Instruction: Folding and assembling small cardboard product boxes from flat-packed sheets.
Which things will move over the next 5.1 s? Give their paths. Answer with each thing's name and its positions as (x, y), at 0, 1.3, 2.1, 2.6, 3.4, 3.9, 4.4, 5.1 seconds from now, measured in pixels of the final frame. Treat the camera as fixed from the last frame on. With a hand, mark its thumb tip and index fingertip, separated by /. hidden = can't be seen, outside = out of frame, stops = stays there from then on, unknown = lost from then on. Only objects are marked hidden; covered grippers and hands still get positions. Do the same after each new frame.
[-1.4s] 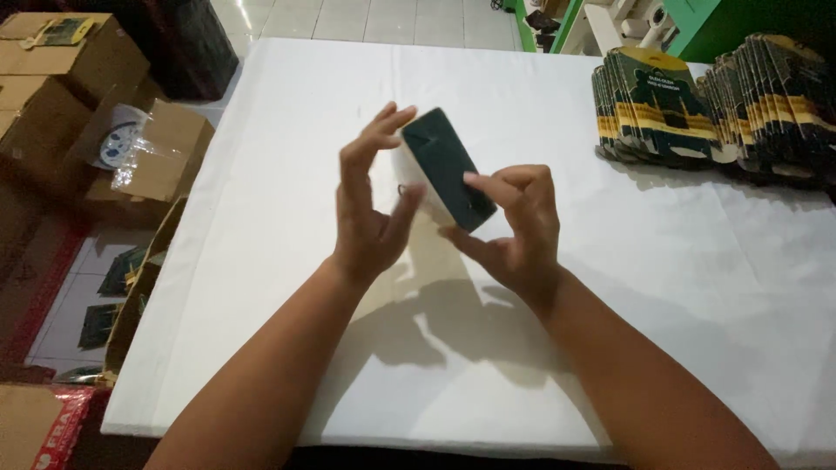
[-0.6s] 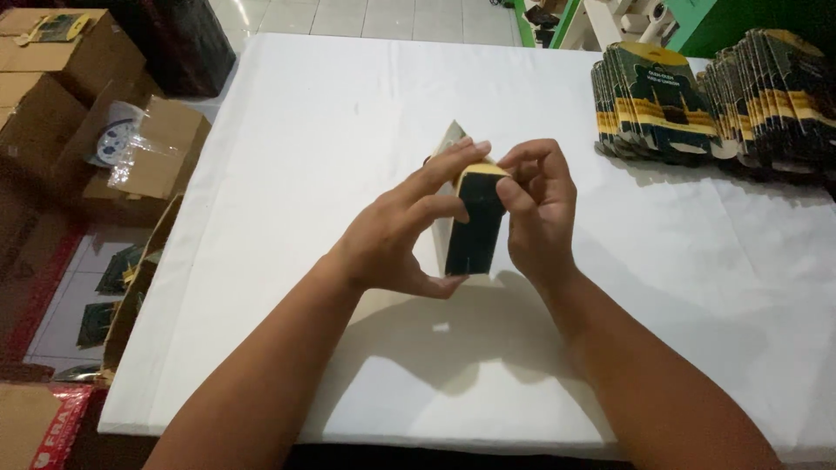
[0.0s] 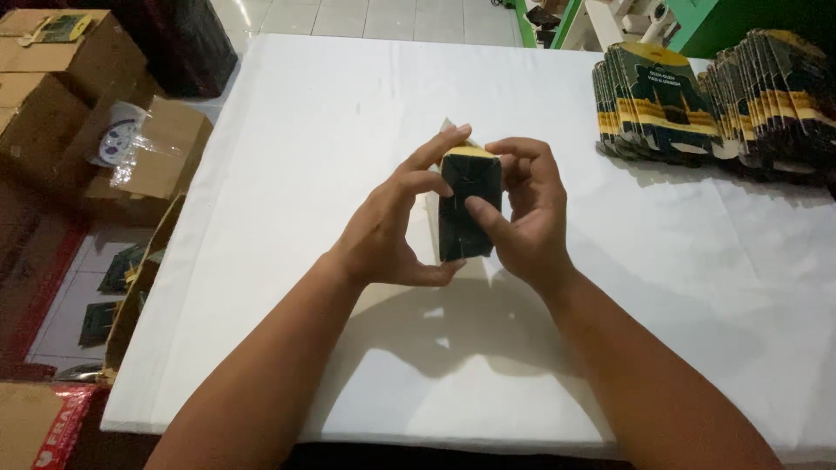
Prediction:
green and yellow cardboard box with dark cord: (466, 200) (467, 197) (449, 172) (455, 185) (466, 187) (468, 124) (450, 173) (424, 162)
left hand: (464, 254)/(448, 192) (470, 253)/(454, 187) (467, 225)/(432, 162) (460, 209)/(424, 153) (472, 218)/(439, 164) (426, 153)/(402, 143) (457, 221)/(422, 128) (446, 201)/(384, 111)
right hand: (472, 200)/(491, 153) (480, 188)/(494, 146) (432, 242)/(482, 143) (476, 213)/(500, 147) (478, 216)/(500, 169) (512, 149)/(519, 134) (468, 175)/(523, 109) (517, 151)/(511, 153)

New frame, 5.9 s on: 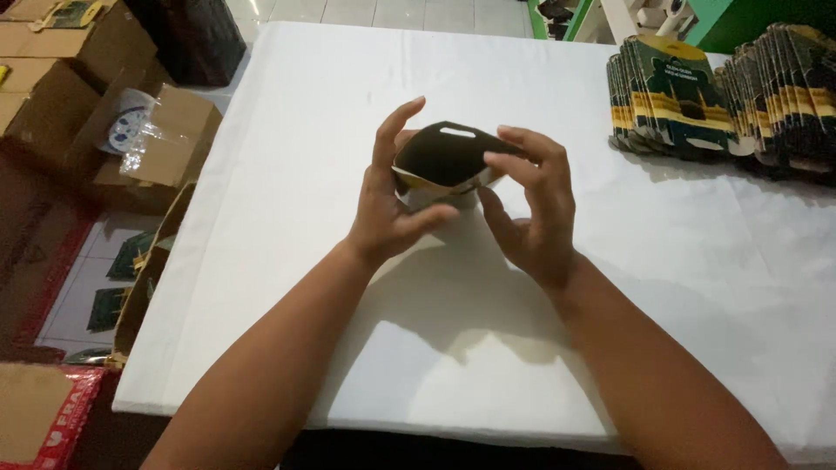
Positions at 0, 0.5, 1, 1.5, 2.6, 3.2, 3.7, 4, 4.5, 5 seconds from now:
green and yellow cardboard box with dark cord: (444, 164) (449, 170) (448, 169) (451, 172) (451, 176) (461, 162) (46, 173) (146, 286) hidden hidden
left hand: (458, 216)/(412, 102) (414, 177)/(419, 118) (415, 161)/(429, 125) (397, 172)/(411, 103) (442, 176)/(440, 175) (428, 209)/(426, 168) (16, 210)/outside (65, 275)/(76, 283) (314, 112)/(303, 92) (460, 205)/(461, 188)
right hand: (481, 184)/(488, 155) (485, 177)/(491, 148) (484, 177)/(491, 146) (485, 180)/(508, 129) (464, 186)/(463, 150) (479, 184)/(540, 118) (456, 226)/(450, 198) (454, 223)/(449, 197) (445, 223)/(444, 199) (659, 95)/(706, 68)

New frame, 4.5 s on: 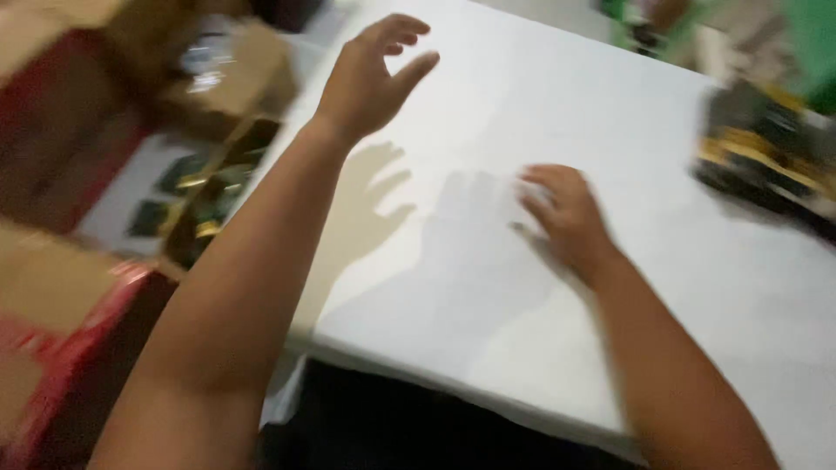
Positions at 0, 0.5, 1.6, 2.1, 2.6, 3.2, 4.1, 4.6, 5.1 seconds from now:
green and yellow cardboard box with orange cord: (764, 137) (790, 126) (566, 140) (590, 116) (587, 125) (598, 128) (593, 141) (611, 129) (609, 137)
left hand: (436, 57)/(428, 35) (551, 186)/(553, 170) (475, 78)/(524, 126) (548, 133)/(554, 109) (571, 170)/(558, 93) (588, 198)/(586, 91) (549, 107)/(567, 100) (598, 178)/(619, 156) (603, 177)/(620, 122)
right hand: (521, 203)/(526, 179) (767, 126)/(827, 109) (638, 157)/(633, 144) (637, 148)/(611, 127) (612, 155)/(621, 109) (613, 166)/(663, 138) (651, 172)/(637, 143) (607, 190)/(675, 149) (602, 169)/(622, 148)

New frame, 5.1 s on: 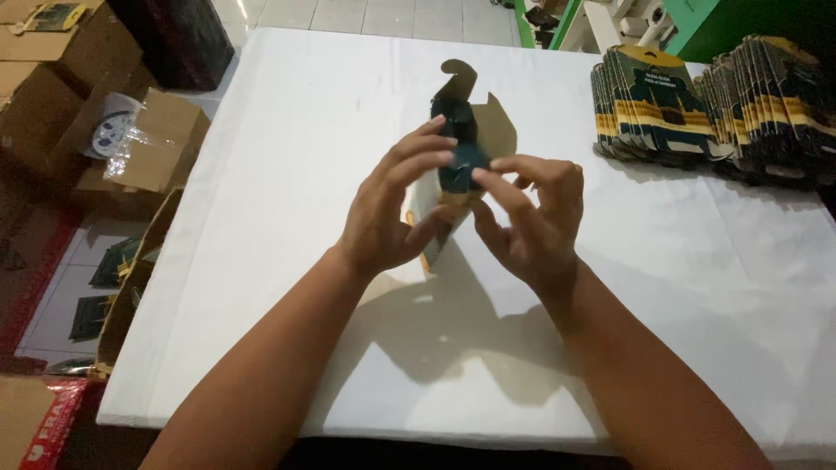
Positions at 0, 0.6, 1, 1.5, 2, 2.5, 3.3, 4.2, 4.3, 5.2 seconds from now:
green and yellow cardboard box with orange cord: (460, 167) (458, 165) (444, 168) (481, 170) (456, 179) (454, 173) (475, 162) (475, 183) stops
left hand: (461, 207)/(453, 159) (443, 200)/(454, 190) (408, 182)/(362, 94) (466, 215)/(468, 174) (459, 224)/(457, 181) (460, 220)/(442, 192) (430, 185)/(433, 165) (455, 205)/(440, 178) (456, 213)/(430, 194) (456, 203)/(432, 193)
right hand: (468, 195)/(474, 175) (454, 211)/(452, 186) (457, 221)/(489, 193) (507, 172)/(494, 162) (470, 231)/(471, 220) (464, 218)/(467, 215) (504, 226)/(562, 167) (460, 188)/(481, 155) (467, 188)/(479, 195) (467, 193)/(481, 193)

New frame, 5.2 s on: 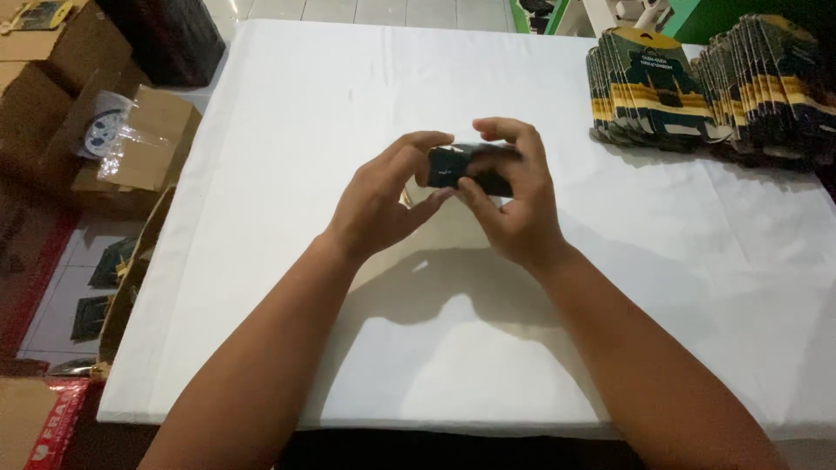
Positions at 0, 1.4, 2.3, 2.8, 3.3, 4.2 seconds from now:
green and yellow cardboard box with orange cord: (468, 171) (443, 169) (439, 150) (446, 138) (449, 157) (467, 176)
left hand: (449, 192)/(425, 182) (454, 195)/(452, 174) (446, 165)/(433, 144) (416, 145)/(378, 87) (457, 235)/(412, 106) (475, 233)/(467, 198)
right hand: (460, 181)/(474, 181) (467, 172)/(469, 169) (466, 176)/(473, 151) (478, 174)/(527, 130) (448, 233)/(471, 161) (519, 156)/(510, 150)

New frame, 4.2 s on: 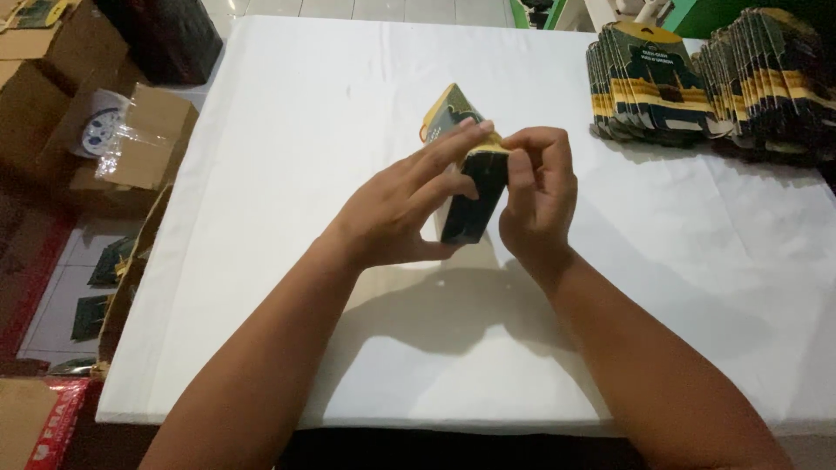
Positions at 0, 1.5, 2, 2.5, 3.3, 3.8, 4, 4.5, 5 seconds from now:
green and yellow cardboard box with orange cord: (468, 172) (449, 157) (456, 177) (468, 171) (465, 136) (444, 151) (442, 156) (450, 169) (443, 170)
left hand: (476, 230)/(468, 195) (446, 191)/(389, 93) (456, 221)/(433, 155) (461, 200)/(447, 138) (440, 158)/(370, 88) (461, 204)/(406, 88) (456, 202)/(407, 94) (468, 216)/(427, 101) (414, 154)/(418, 102)
right hand: (521, 153)/(511, 147) (481, 190)/(502, 121) (476, 207)/(489, 152) (481, 196)/(511, 144) (494, 142)/(533, 103) (501, 149)/(484, 142) (528, 136)/(523, 132) (515, 183)/(480, 184) (470, 176)/(474, 139)

